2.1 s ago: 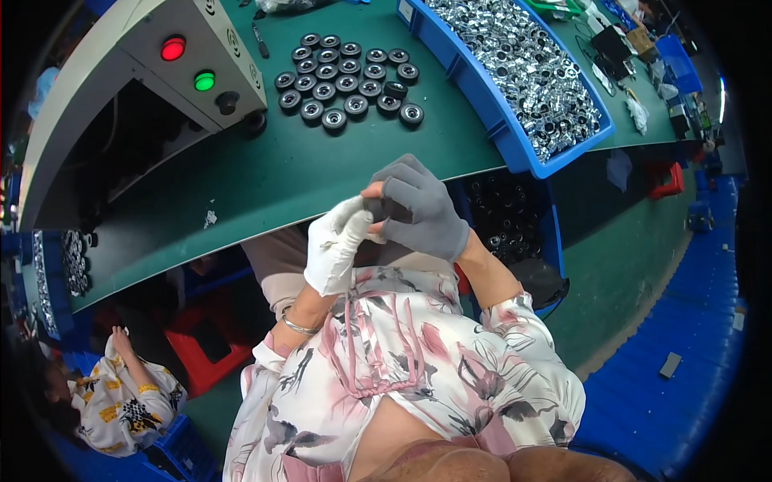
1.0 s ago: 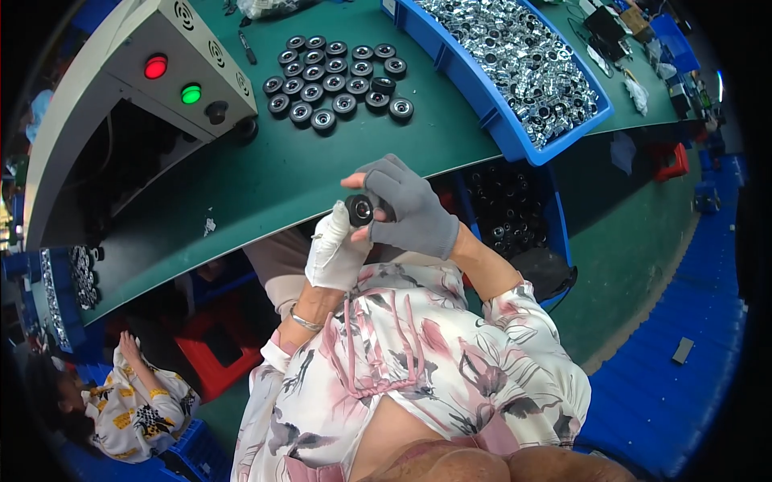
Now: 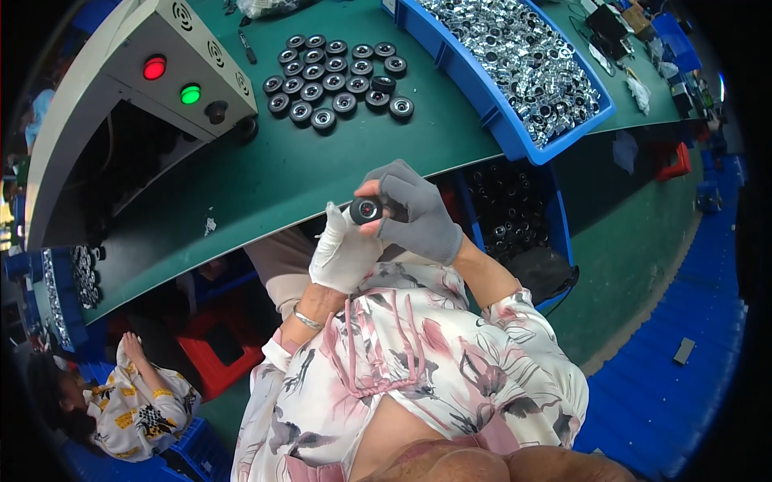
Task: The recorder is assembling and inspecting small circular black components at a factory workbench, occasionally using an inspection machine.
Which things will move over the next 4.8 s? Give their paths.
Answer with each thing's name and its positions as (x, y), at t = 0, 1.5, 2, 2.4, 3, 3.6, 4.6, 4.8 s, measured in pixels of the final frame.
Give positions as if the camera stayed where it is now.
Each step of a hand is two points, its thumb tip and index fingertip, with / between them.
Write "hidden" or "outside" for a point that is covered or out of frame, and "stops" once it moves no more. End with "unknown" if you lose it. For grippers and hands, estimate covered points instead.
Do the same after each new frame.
small black wheel with chrome hub: (367, 210) (383, 213) (388, 223) (421, 225) (439, 229) (450, 220) hidden hidden
left hand: (337, 202)/(377, 197) (360, 209)/(380, 206) (382, 223)/(389, 221) (405, 217)/(415, 223) (430, 214)/(436, 222) (439, 205)/(449, 214) (376, 205)/(380, 206) (372, 213)/(376, 213)
right hand: (366, 232)/(365, 195) (389, 219)/(383, 200) (393, 237)/(388, 204) (416, 247)/(417, 210) (433, 245)/(439, 216) (442, 235)/(452, 204) (507, 202)/(516, 190) (502, 203)/(515, 189)

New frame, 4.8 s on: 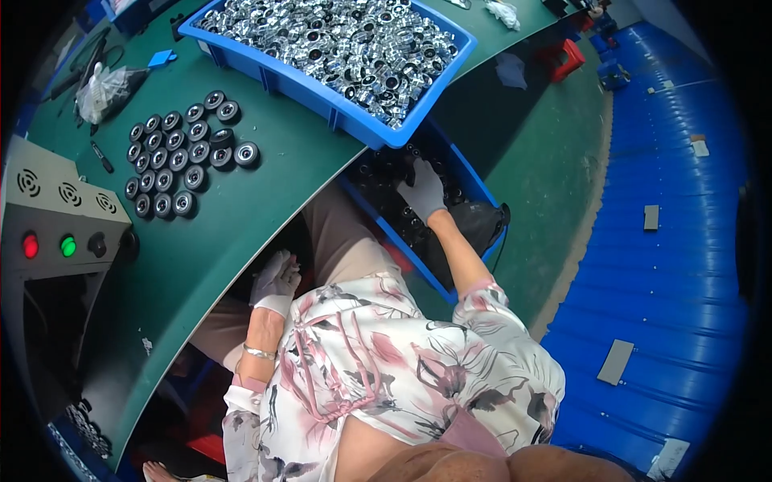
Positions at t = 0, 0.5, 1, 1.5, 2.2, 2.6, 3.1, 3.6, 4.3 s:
small black wheel with chrome hub: hidden (372, 233) (360, 233) (357, 238) (356, 242) (357, 243) (346, 243) stops
left hand: (280, 253)/(285, 249) (357, 234)/(369, 233) (341, 231)/(359, 230) (342, 238)/(357, 233) (349, 248)/(353, 238) (349, 246)/(352, 237) (334, 238)/(342, 238) (342, 237)/(353, 235) (359, 245)/(358, 233)
right hand: (402, 181)/(409, 162) (371, 241)/(377, 220) (370, 228)/(359, 221) (365, 235)/(355, 224) (366, 247)/(353, 230) (368, 238)/(353, 233) (344, 257)/(343, 232) (351, 253)/(347, 233) (360, 249)/(352, 232)

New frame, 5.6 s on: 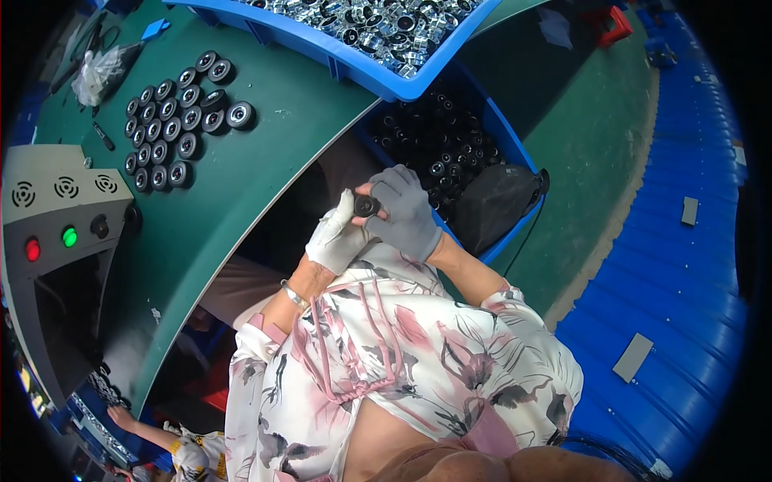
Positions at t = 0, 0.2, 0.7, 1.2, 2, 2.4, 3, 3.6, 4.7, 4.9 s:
small black wheel with chrome hub: hidden hidden hidden hidden hidden hidden hidden (383, 190) (363, 211) (365, 210)
left hand: (348, 192)/(378, 194) (358, 200)/(370, 198) (351, 205)/(358, 199) (349, 200)/(362, 202) (344, 199)/(349, 197) (347, 207)/(347, 195) (352, 212)/(348, 189) (370, 201)/(377, 182) (352, 214)/(363, 200) (352, 211)/(365, 201)
right hand: (364, 217)/(367, 191) (370, 212)/(370, 190) (365, 204)/(361, 200) (361, 221)/(362, 204) (466, 141)/(470, 130) (463, 142)/(471, 136) (439, 149)/(438, 138) (389, 199)/(385, 173) (362, 233)/(355, 197) (360, 234)/(356, 197)

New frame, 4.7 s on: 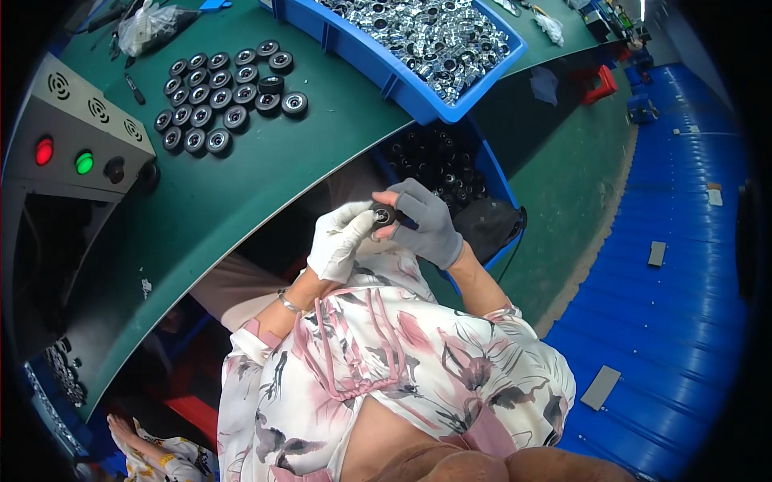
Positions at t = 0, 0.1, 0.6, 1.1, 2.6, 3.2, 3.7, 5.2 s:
small black wheel with chrome hub: (381, 214) (383, 214) (377, 210) (381, 209) (368, 215) (375, 216) (380, 205) (348, 223)
left hand: (370, 217)/(378, 207) (370, 214)/(380, 209) (363, 206)/(381, 207) (374, 213)/(381, 202) (357, 204)/(380, 206) (380, 219)/(381, 211) (395, 216)/(376, 201) (333, 223)/(347, 204)
right hand: (379, 233)/(380, 198) (376, 234)/(379, 200) (372, 229)/(376, 198) (378, 224)/(377, 203) (364, 230)/(370, 203) (368, 226)/(368, 200) (381, 216)/(384, 191) (358, 221)/(353, 207)

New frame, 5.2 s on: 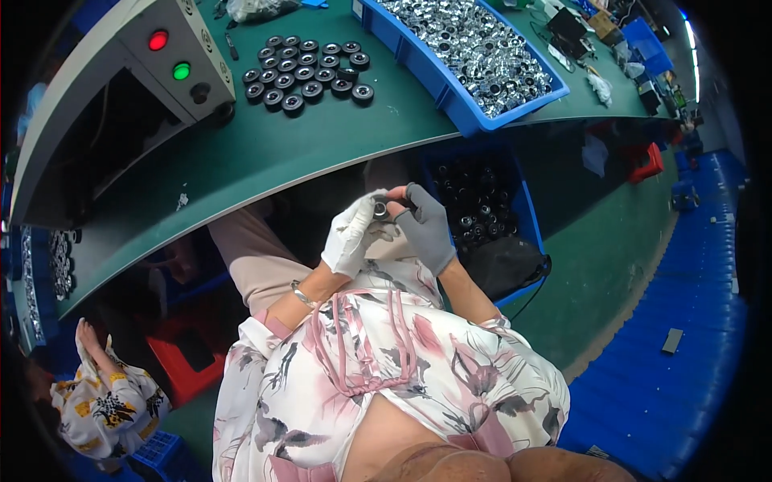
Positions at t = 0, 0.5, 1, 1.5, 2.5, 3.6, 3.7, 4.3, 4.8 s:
small black wheel with chrome hub: (381, 208) (367, 203) (358, 193) (367, 196) (369, 210) hidden hidden hidden hidden
small black wheel with chrome hub: (362, 94) (362, 94) (362, 94) (362, 94) (362, 94) (362, 107) (366, 125) (360, 174) (361, 200)
left hand: (368, 202)/(385, 194) (363, 207)/(364, 186) (365, 208)/(355, 167) (360, 200)/(358, 182) (373, 217)/(361, 189) (366, 219)/(368, 195) (350, 195)/(361, 180) (368, 186)/(361, 163) (369, 204)/(362, 187)
right hand: (390, 209)/(389, 197) (376, 208)/(377, 196) (384, 196)/(388, 190) (371, 199)/(379, 197) (375, 194)/(379, 205) (358, 118)/(361, 99) (359, 138)/(356, 117) (360, 185)/(357, 159) (363, 212)/(353, 188)

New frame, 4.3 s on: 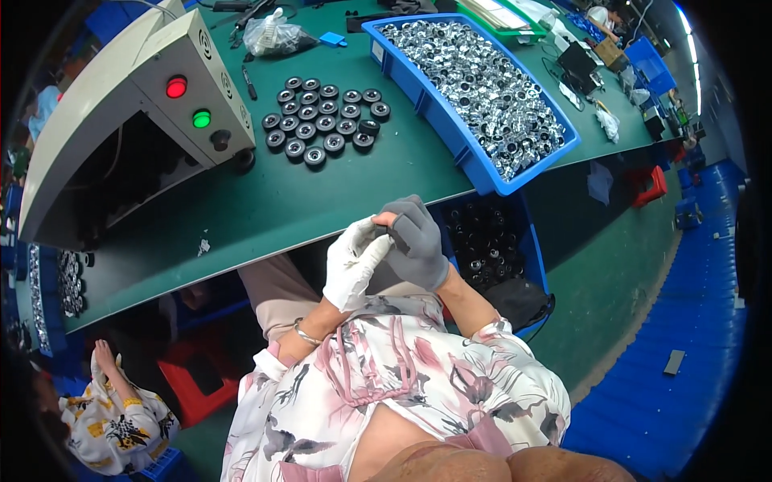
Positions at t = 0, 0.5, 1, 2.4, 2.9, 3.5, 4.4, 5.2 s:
small black wheel with chrome hub: (381, 233) (380, 256) (387, 255) (382, 252) (384, 256) hidden hidden hidden
small black wheel with chrome hub: (363, 140) (363, 140) (363, 140) (363, 140) (363, 140) (363, 140) (373, 154) (380, 249)
left hand: (388, 242)/(381, 218) (388, 259)/(381, 241) (378, 254)/(385, 246) (387, 253)/(388, 250) (390, 265)/(374, 230) (399, 268)/(389, 234) (374, 267)/(374, 240) (381, 257)/(388, 249)
right hand: (380, 242)/(379, 219) (382, 266)/(375, 246) (389, 270)/(386, 237) (393, 259)/(390, 237) (390, 249)/(388, 248) (412, 246)/(408, 251) (367, 164)/(375, 141) (382, 260)/(375, 240)

